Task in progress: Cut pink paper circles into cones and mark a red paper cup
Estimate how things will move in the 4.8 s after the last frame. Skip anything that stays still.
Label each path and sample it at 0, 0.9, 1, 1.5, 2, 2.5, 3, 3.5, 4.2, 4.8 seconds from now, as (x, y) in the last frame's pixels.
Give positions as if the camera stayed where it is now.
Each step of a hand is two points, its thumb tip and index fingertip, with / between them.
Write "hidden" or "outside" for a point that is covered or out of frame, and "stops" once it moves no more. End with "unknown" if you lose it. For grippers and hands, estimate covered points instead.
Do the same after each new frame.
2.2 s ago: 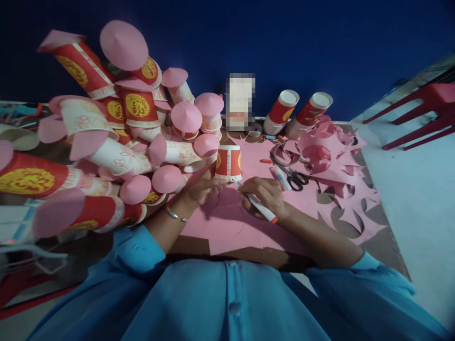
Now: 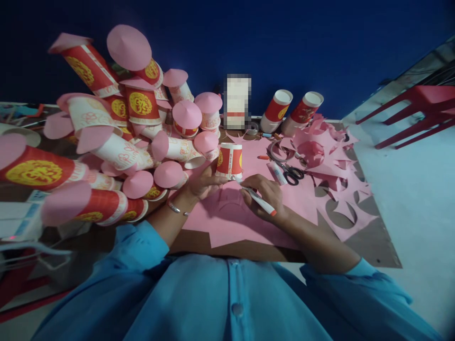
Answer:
white marker with red end: (259, 201) (266, 201) stops

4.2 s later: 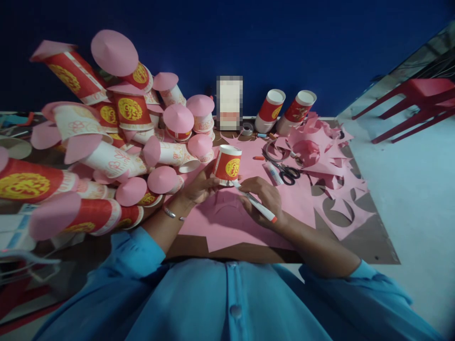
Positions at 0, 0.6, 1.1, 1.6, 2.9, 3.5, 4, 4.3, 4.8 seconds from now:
red paper cup with yellow emblem: (227, 165) (226, 165) (226, 164) (224, 165) (224, 165) (221, 162) (224, 167) (229, 167) (235, 170)
white marker with red end: (259, 207) (260, 207) (263, 208) (260, 207) (261, 205) (263, 192) (256, 194) (258, 179) (259, 174)
left hand: (223, 180)/(230, 159) (226, 183)/(231, 168) (226, 181)/(229, 165) (227, 187)/(230, 172) (224, 185)/(231, 169) (221, 181)/(230, 161) (224, 188)/(231, 161) (221, 180)/(233, 169) (228, 194)/(235, 166)
right hand: (239, 198)/(237, 192) (241, 197)/(238, 192) (243, 197)/(240, 194) (241, 197)/(239, 193) (242, 194)/(239, 191) (247, 186)/(244, 177) (242, 188)/(238, 182) (235, 190)/(246, 169) (234, 193)/(248, 163)

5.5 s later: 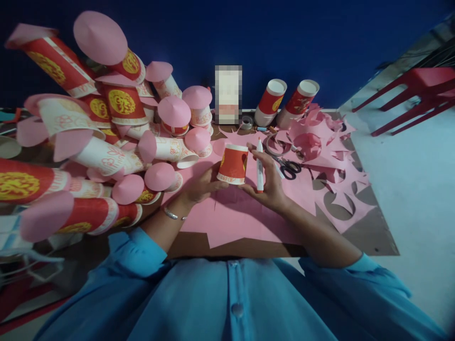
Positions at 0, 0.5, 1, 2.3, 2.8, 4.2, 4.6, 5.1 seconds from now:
red paper cup with yellow emblem: (233, 165) (226, 158) (227, 158) (221, 153) (220, 158) (222, 161) stops
white marker with red end: (260, 168) (265, 204) (261, 200) (262, 176) (256, 171) (265, 199) (263, 201) (268, 194)
left hand: (228, 185)/(236, 166) (228, 178)/(231, 158) (228, 179)/(230, 157) (213, 170)/(227, 151) (217, 178)/(227, 165) (222, 183)/(232, 158) (222, 184)/(231, 165) (220, 182)/(229, 160)
right hand: (236, 188)/(251, 152) (243, 199)/(239, 187) (240, 193)/(243, 187) (252, 174)/(247, 165) (244, 172)/(241, 162) (245, 187)/(246, 190) (243, 188)/(245, 192) (252, 186)/(249, 179)

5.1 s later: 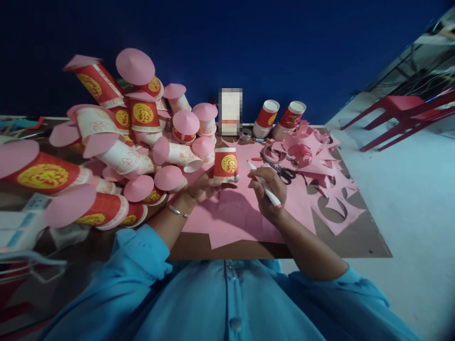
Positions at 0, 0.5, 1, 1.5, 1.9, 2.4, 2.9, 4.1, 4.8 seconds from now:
white marker with red end: (267, 189) (257, 175) (254, 177) (264, 186) (259, 203) (254, 202) (256, 203) (260, 204) (260, 203)
left hand: (224, 182)/(232, 164) (222, 180)/(234, 168) (226, 189)/(236, 175) (224, 181)/(229, 168) (229, 182)/(230, 162) stops
right hand: (252, 183)/(250, 177) (235, 188)/(247, 162) (235, 189)/(246, 163) (251, 185)/(249, 170) (244, 196)/(242, 189) (240, 194)/(238, 190) (242, 195)/(241, 193) stops

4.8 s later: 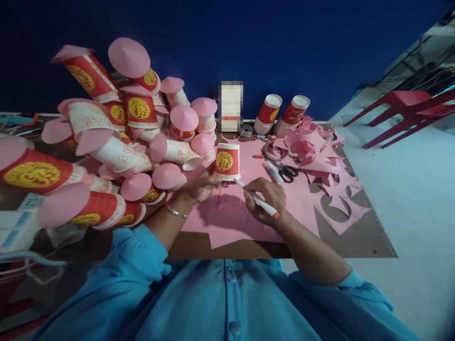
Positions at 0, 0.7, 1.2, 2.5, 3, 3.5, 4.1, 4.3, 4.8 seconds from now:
white marker with red end: (262, 203) (258, 188) (263, 200) (264, 203) (265, 203) (264, 202) (266, 182) (261, 172) (254, 170)
left hand: (225, 180)/(231, 157) (228, 185)/(235, 167) (225, 179)/(231, 159) (222, 178)/(230, 157) (214, 171)/(229, 161) (213, 167)/(233, 161) (223, 182)/(230, 155) (228, 186)/(232, 158) (236, 182)/(234, 160)
right hand: (246, 192)/(244, 191) (247, 184)/(241, 173) (246, 192)/(245, 186) (247, 193)/(246, 189) (247, 194)/(247, 189) (248, 193)/(248, 188) (254, 179)/(249, 171) (251, 172)/(249, 163) (245, 174)/(245, 167)

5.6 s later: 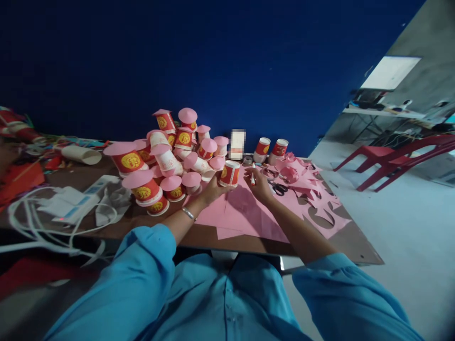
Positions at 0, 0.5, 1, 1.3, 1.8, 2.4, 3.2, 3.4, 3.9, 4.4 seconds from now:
red paper cup with yellow emblem: (230, 173) (233, 179) (237, 179) (235, 180) (236, 182) stops
white marker with red end: (253, 176) (247, 181) (251, 180) (249, 181) (251, 180) (253, 180) (261, 179) (265, 182) (250, 196) (248, 195)
right hand: (245, 178)/(245, 172) (233, 188)/(240, 172) (241, 185)/(240, 173) (240, 184)/(240, 171) (239, 184)/(243, 169) (242, 184)/(243, 169) (256, 172)/(251, 166) (256, 176)/(253, 172) (242, 192)/(240, 191) (242, 191)/(238, 190)

